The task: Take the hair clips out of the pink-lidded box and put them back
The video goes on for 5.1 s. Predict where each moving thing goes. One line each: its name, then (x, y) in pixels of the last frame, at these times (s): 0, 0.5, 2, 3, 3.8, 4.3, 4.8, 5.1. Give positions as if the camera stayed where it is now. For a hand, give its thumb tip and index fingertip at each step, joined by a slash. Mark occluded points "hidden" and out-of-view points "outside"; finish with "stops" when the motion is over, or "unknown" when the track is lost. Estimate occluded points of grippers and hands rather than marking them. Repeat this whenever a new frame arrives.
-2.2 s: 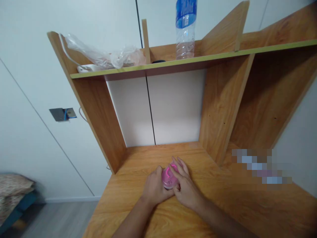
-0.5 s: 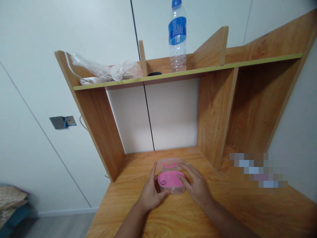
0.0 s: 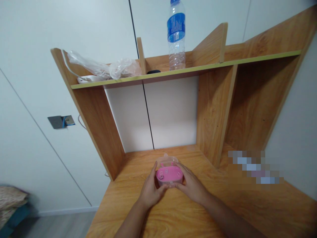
pink oval tray: (169, 174) (168, 173) (151, 172) (142, 176) (138, 175) (141, 173) (140, 173) (129, 170)
right hand: (173, 183)/(174, 163) (176, 177)/(173, 165) (174, 182)/(174, 163) (177, 177)/(173, 171) stops

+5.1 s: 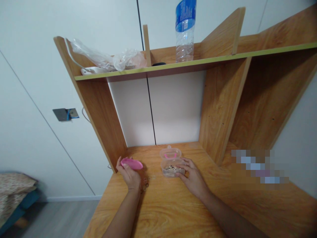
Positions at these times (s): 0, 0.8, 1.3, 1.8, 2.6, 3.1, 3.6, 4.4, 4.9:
clear plastic box with pink handle: (172, 163) (172, 163) (169, 165) (171, 168) (171, 173) (170, 171) (175, 169) (169, 167) (169, 165)
left hand: (124, 163)/(122, 157) (134, 162)/(131, 155) (158, 169)/(162, 164) (159, 178)/(165, 163) (158, 181)/(168, 167) (158, 177)/(164, 163) (164, 176)/(166, 164) (161, 169)/(159, 162) (149, 163)/(151, 161)
right hand: (178, 172)/(176, 167) (178, 172)/(175, 166) (177, 177)/(171, 167) (182, 169)/(179, 163) (185, 173)/(178, 174) (185, 174)/(177, 176) (185, 168)/(186, 154) (179, 175)/(174, 161) (180, 168)/(178, 159)

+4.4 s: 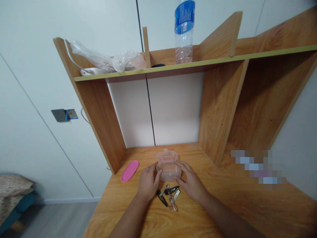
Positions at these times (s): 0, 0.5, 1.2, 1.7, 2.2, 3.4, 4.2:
left hand: (161, 171)/(159, 163) (148, 164)/(151, 162) (140, 161)/(146, 167) (150, 164)/(156, 174) (149, 163)/(155, 173) (153, 166)/(160, 175) (161, 171)/(159, 183)
right hand: (178, 176)/(174, 162) (180, 169)/(177, 160) (184, 165)/(183, 158) (185, 165)/(184, 158) (185, 165)/(184, 158) (183, 171)/(178, 173) (172, 208)/(168, 191)

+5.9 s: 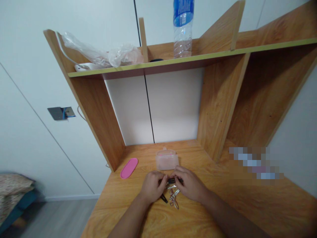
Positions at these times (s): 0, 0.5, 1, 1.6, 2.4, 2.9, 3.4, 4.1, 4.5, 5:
gold metal hair clip: hidden hidden (165, 186) (169, 183) (169, 174) stops
gold metal hair clip: (176, 193) (176, 193) (177, 192) (174, 187) (176, 179) (179, 174) (176, 172) stops
left hand: (167, 176)/(166, 187) (167, 178)/(167, 186) (167, 185)/(168, 184) (170, 182)/(173, 181) (168, 174)/(171, 174) (168, 175)/(172, 174) (170, 179)/(169, 166) (170, 182)/(169, 164) (169, 181)/(168, 164) (167, 178)/(169, 169)
right hand: (176, 179)/(171, 180) (176, 180)/(172, 181) (180, 193)/(178, 191) (177, 190)/(177, 190) (176, 181)/(173, 177) (178, 175)/(173, 172) (176, 177)/(172, 168) (175, 181)/(173, 161) (174, 180)/(172, 163) (177, 176)/(172, 164)

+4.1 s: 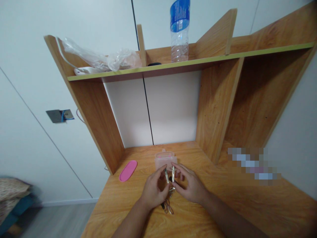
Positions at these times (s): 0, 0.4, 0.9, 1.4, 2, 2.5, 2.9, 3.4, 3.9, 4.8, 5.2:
gold metal hair clip: (167, 176) (166, 175) (165, 175) (165, 174) (163, 169) (167, 172) stops
gold metal hair clip: (173, 174) (173, 174) (173, 172) (172, 171) (175, 168) (174, 170) (172, 169) (172, 169) (172, 171) stops
left hand: (169, 184)/(167, 166) (168, 183)/(167, 166) (166, 181)/(168, 171) (167, 178)/(169, 170) (159, 172)/(161, 169) (165, 175)/(166, 172) (162, 173)/(164, 171) (164, 173)/(166, 172) (165, 175)/(167, 174) (165, 177)/(167, 176) (166, 176)/(168, 178)
right hand: (174, 183)/(172, 163) (173, 182)/(171, 165) (176, 178)/(171, 166) (175, 175)/(171, 172) (179, 170)/(175, 167) (178, 171)/(175, 169) (178, 172)/(175, 174) (179, 171)/(175, 173) (177, 173)/(174, 172) (177, 175)/(174, 175) (176, 174)/(173, 171)

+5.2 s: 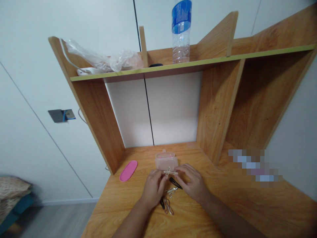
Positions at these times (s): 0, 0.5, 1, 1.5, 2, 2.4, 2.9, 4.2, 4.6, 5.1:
gold metal hair clip: (168, 171) (167, 173) (168, 170) (168, 175) (167, 174) (168, 174) (166, 172) (159, 165) (161, 168) hidden
gold metal hair clip: (172, 173) (171, 173) (171, 173) (172, 172) (172, 173) (172, 174) (171, 173) (174, 166) (173, 169) hidden
left hand: (166, 177)/(168, 178) (165, 176)/(167, 179) (166, 175)/(166, 181) (168, 177)/(169, 180) (168, 179)/(170, 180) (168, 179)/(170, 181) (164, 173)/(167, 178) (156, 168)/(159, 164) (159, 170)/(160, 169) (159, 171)/(161, 164)
right hand: (177, 175)/(174, 172) (175, 174)/(173, 176) (176, 172)/(174, 177) (174, 174)/(173, 180) (173, 178)/(171, 176) (173, 178)/(172, 181) (173, 176)/(171, 179) (178, 168)/(175, 166) (178, 170)/(174, 165) (178, 171)/(173, 165)

